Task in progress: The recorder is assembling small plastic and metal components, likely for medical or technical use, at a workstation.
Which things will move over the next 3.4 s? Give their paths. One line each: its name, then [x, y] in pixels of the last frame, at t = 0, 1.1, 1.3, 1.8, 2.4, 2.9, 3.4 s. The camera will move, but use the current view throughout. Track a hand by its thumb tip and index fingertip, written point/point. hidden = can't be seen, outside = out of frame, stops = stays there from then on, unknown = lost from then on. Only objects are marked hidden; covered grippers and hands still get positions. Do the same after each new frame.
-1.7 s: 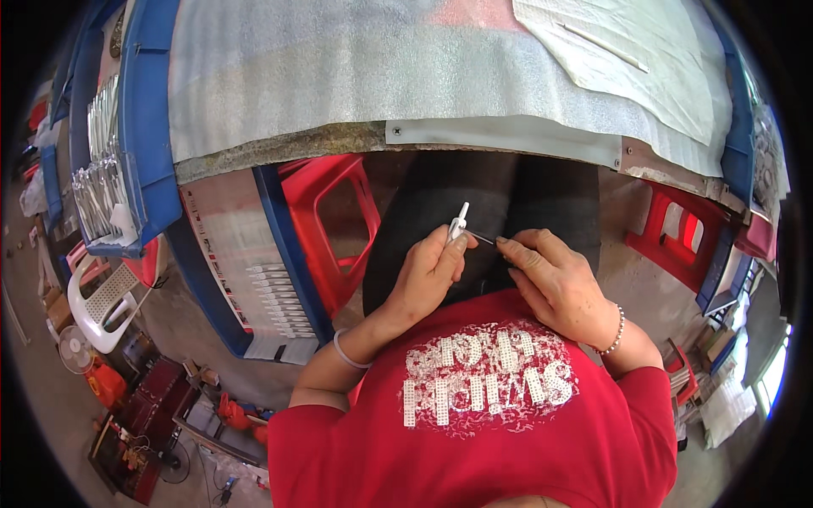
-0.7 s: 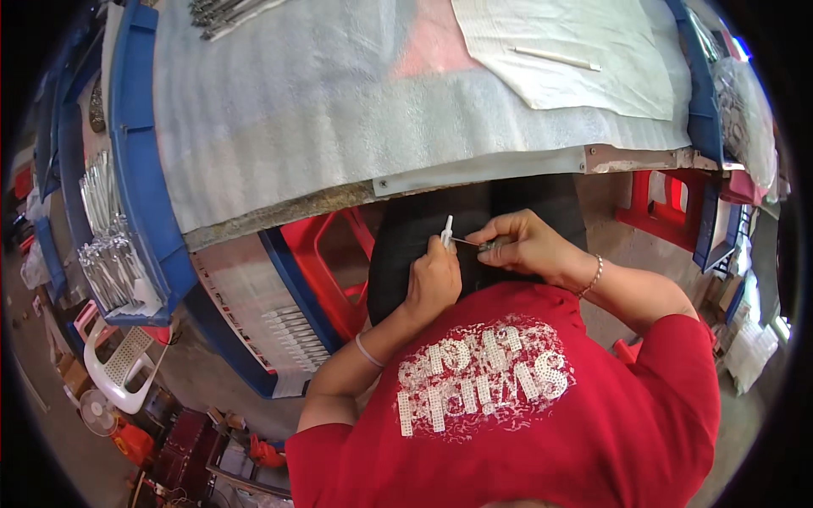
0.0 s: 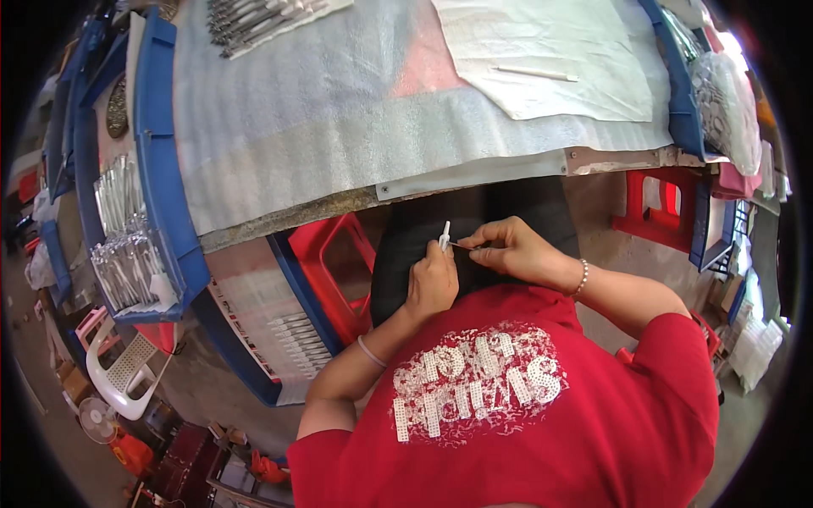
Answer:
right hand: [473, 257]/[461, 250] [488, 264]/[481, 248] [484, 251]/[480, 242] [484, 260]/[475, 247] [476, 263]/[465, 246] [500, 278]/[482, 256] [478, 263]/[468, 245]

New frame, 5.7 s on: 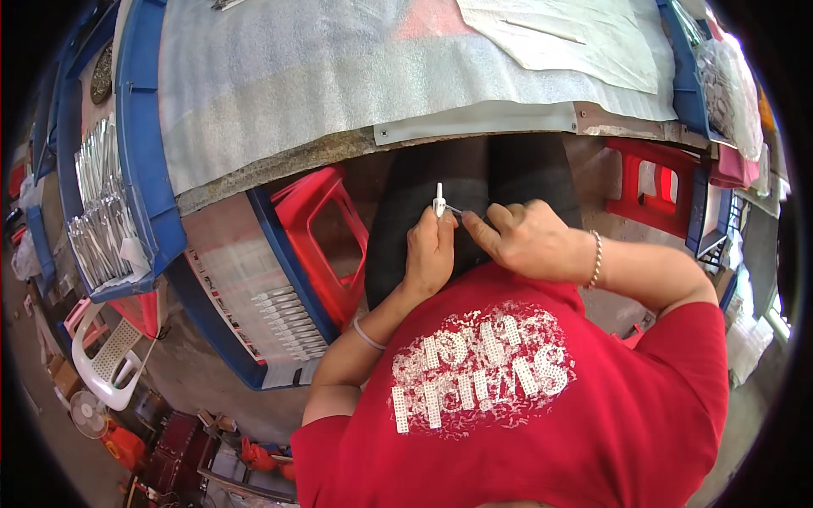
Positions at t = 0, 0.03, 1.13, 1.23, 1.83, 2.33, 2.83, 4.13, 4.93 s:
metal drawing compass with white head: [438, 210] [437, 208] [441, 206] [442, 209] [457, 229] [460, 234] [456, 235] [447, 233] [443, 235]
left hand: [448, 215]/[448, 224] [448, 214]/[446, 222] [448, 215]/[446, 218] [447, 216]/[452, 222] [459, 238]/[459, 233] [456, 240]/[455, 233] [454, 244]/[452, 240] unknown
right hand: [494, 232]/[473, 209] [496, 234]/[470, 211] [477, 218]/[463, 211] [488, 218]/[473, 213] [453, 259]/[465, 273] [450, 264]/[463, 279] [448, 268]/[461, 282] [437, 271]/[450, 283] [447, 259]/[448, 274]

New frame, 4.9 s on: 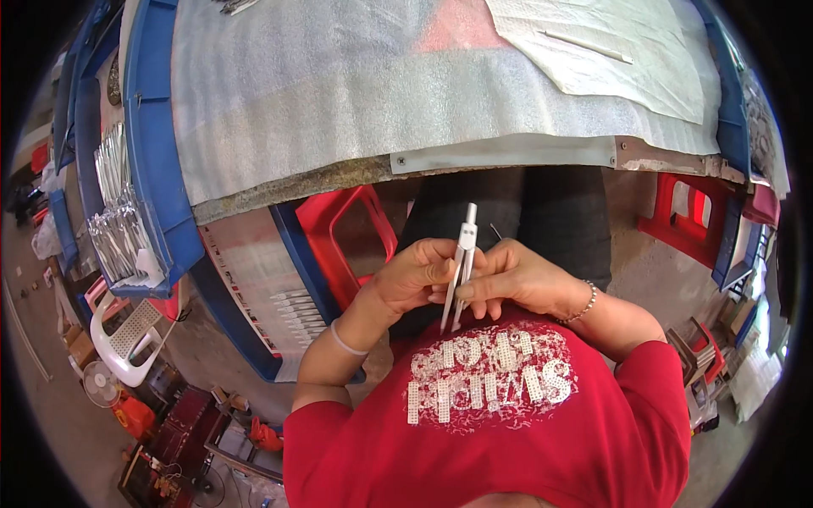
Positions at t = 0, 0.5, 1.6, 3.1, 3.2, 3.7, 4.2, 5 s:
metal drawing compass with white head: [462, 260] [458, 249] [472, 235] [465, 227] [464, 229] [465, 226] [465, 223] [447, 227]
small screwdriver with wrapped handle: [499, 236] [522, 249] [502, 248] [510, 256] [512, 253] [496, 236] [504, 237] [545, 263]
left hand: [452, 264]/[485, 253] [458, 248]/[468, 251] [481, 245]/[476, 248] [474, 234]/[480, 246] [473, 235]/[477, 245] [472, 234]/[473, 243] [471, 232]/[473, 236] [459, 236]/[464, 242]
right hand: [464, 286]/[464, 300] [527, 268]/[524, 242] [519, 267]/[505, 242] [525, 271]/[510, 241] [528, 252]/[512, 239] [515, 251]/[504, 227] [508, 254]/[492, 232] [533, 260]/[520, 238]

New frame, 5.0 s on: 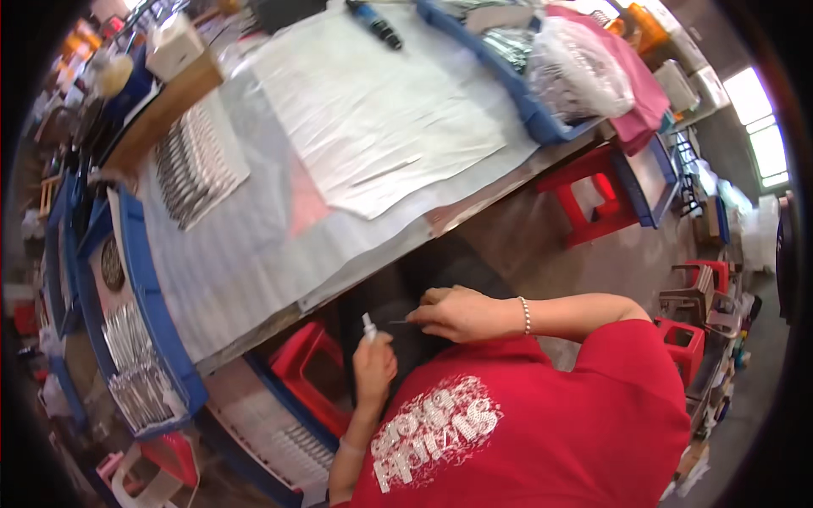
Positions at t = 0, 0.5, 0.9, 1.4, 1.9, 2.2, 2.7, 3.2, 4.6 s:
metal drawing compass with white head: [371, 334] [409, 326] [408, 323] [404, 332] [400, 341] [398, 346] [415, 341] [386, 351] [286, 418]
small screwdriver with wrapped handle: [414, 321] [395, 322] [395, 322] [395, 322] [395, 322] [395, 322] [395, 322] [395, 322] hidden
small white wiping cloth: hidden hidden [565, 124] [409, 324] [402, 312] [398, 315] [412, 298] [582, 120] hidden
left hand: [382, 336]/[388, 339] [411, 336]/[426, 331] [415, 334]/[428, 324] [417, 347]/[417, 332] [401, 349]/[394, 337] [406, 348]/[403, 339] [410, 360]/[406, 343] [388, 356]/[403, 347] [267, 447]/[260, 441]
right hand: [431, 326]/[413, 316] [553, 117]/[552, 112] [567, 136]/[567, 133] [423, 328]/[409, 323] [414, 320]/[401, 318] [417, 314]/[405, 310] [428, 309]/[416, 306] [588, 112]/[585, 102] [284, 411]/[278, 410]

